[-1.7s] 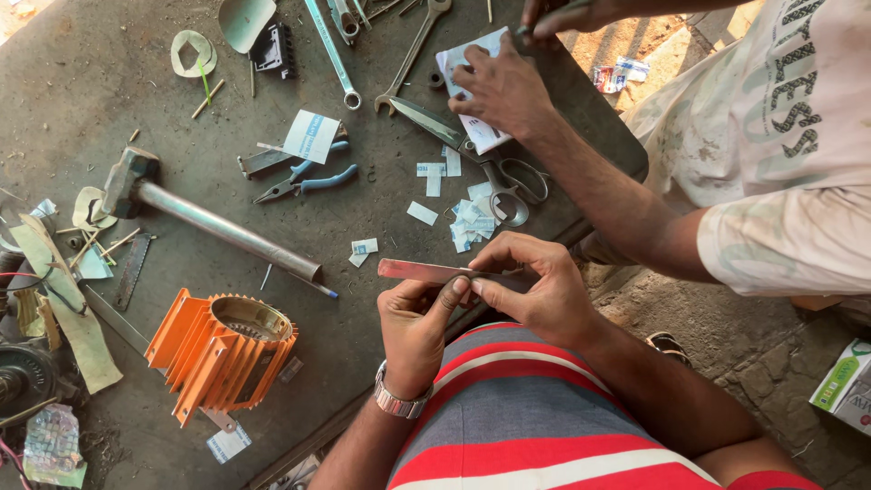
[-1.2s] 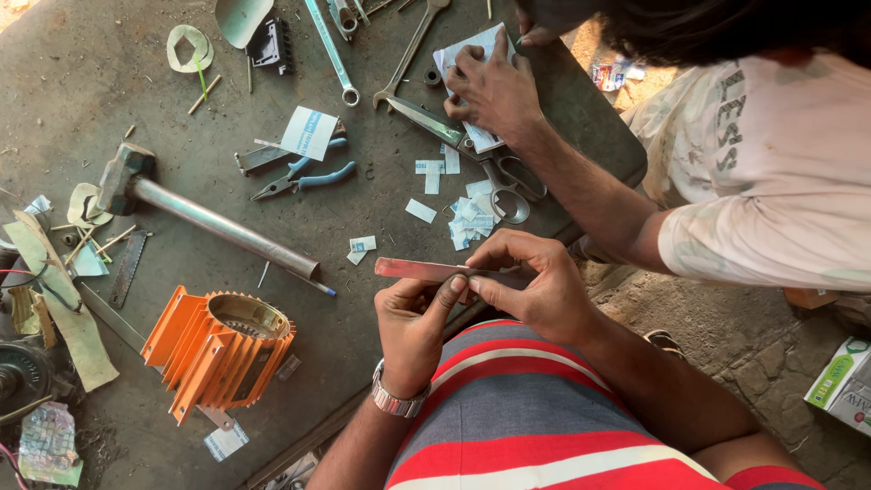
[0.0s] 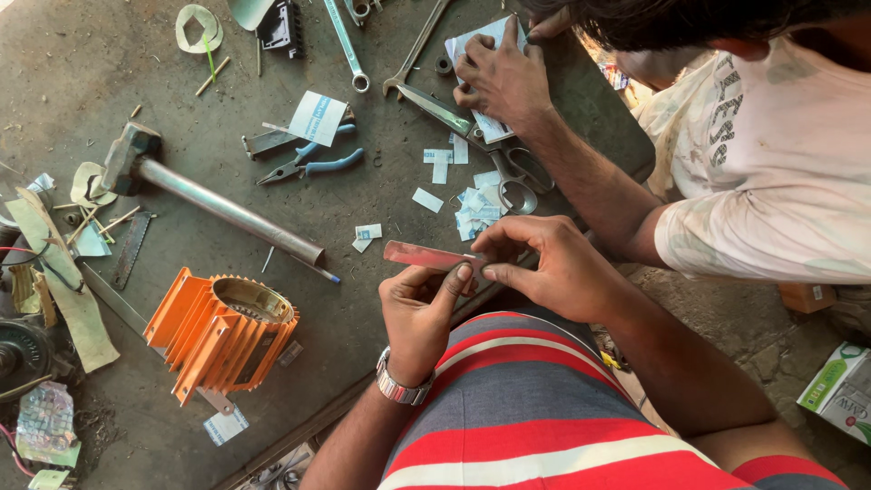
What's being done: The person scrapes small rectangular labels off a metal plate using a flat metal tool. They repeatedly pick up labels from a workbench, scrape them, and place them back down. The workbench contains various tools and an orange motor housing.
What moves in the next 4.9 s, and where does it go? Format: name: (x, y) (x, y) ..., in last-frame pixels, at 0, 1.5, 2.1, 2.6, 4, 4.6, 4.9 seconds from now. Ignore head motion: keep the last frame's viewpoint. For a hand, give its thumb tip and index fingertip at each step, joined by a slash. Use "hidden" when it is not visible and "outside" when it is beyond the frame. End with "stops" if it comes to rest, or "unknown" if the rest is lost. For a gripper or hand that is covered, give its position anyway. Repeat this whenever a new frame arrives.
flat metal blade tool: (446, 261) (442, 251) (447, 256) (446, 258) (443, 262) (452, 241) (503, 227)
small white paper label: (470, 259) (465, 252) (468, 257) (467, 259) (455, 268) (464, 259) (470, 266)
right hand: (487, 274)/(476, 249) (473, 262)/(470, 246) (479, 268)/(475, 247) (485, 270)/(477, 251) (471, 276)/(459, 258) (493, 260)/(480, 252) (506, 262)/(503, 252)

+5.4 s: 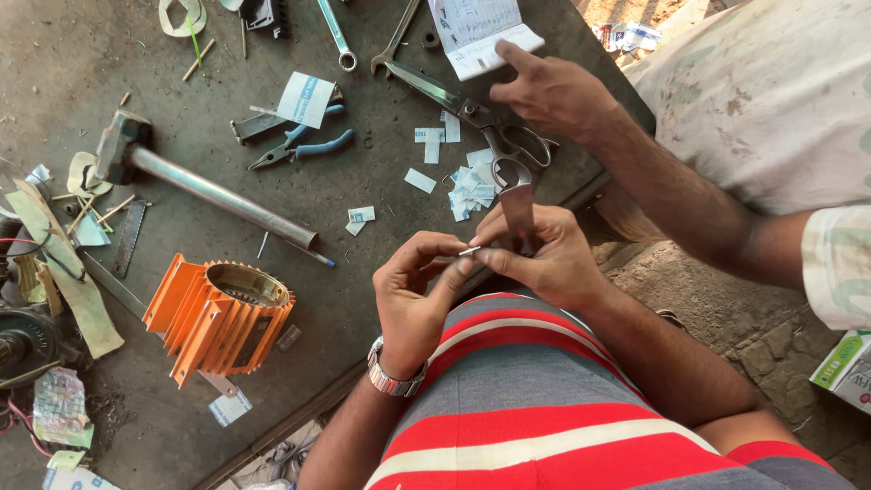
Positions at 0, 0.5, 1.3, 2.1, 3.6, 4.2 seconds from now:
flat metal blade tool: (521, 226) (527, 240) (526, 233) (540, 225) (523, 230) (525, 223)
small white paper label: (470, 252) (473, 255) (474, 257) (478, 256) (483, 265) (475, 256)
left hand: (468, 261)/(463, 248) (469, 261)/(469, 249) (468, 264)/(464, 253) (476, 262)/(475, 256) (479, 271)/(476, 268) (477, 273)/(469, 258)
right hand: (484, 260)/(479, 247) (486, 257)/(482, 246) (482, 264)/(480, 254) (491, 259)/(488, 256) (492, 271)/(490, 267) (489, 254)/(489, 252)

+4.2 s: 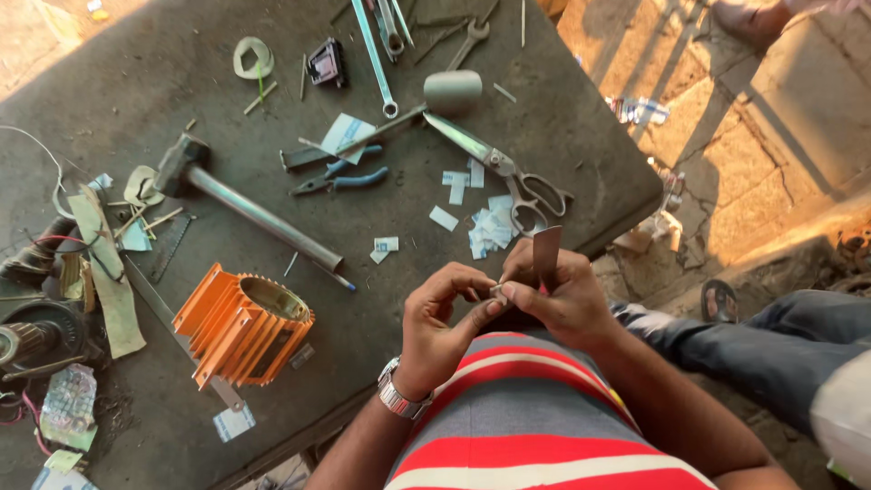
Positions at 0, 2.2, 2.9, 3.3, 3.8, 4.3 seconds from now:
flat metal blade tool: (546, 263) hidden (479, 266) (475, 259) (441, 243) (475, 235)
small white paper label: (497, 290) hidden (490, 290) (475, 285) (443, 268) hidden
left hand: (498, 306)/(492, 290) (490, 245)/(492, 249) (483, 285)/(479, 282) (478, 282)/(475, 273) (439, 271)/(442, 266) (446, 278)/(444, 268)
right hand: (509, 290)/(510, 288) (510, 263)/(505, 247) (502, 283)/(479, 252) (486, 276)/(464, 253) (448, 261)/(427, 233) (477, 255)/(466, 219)

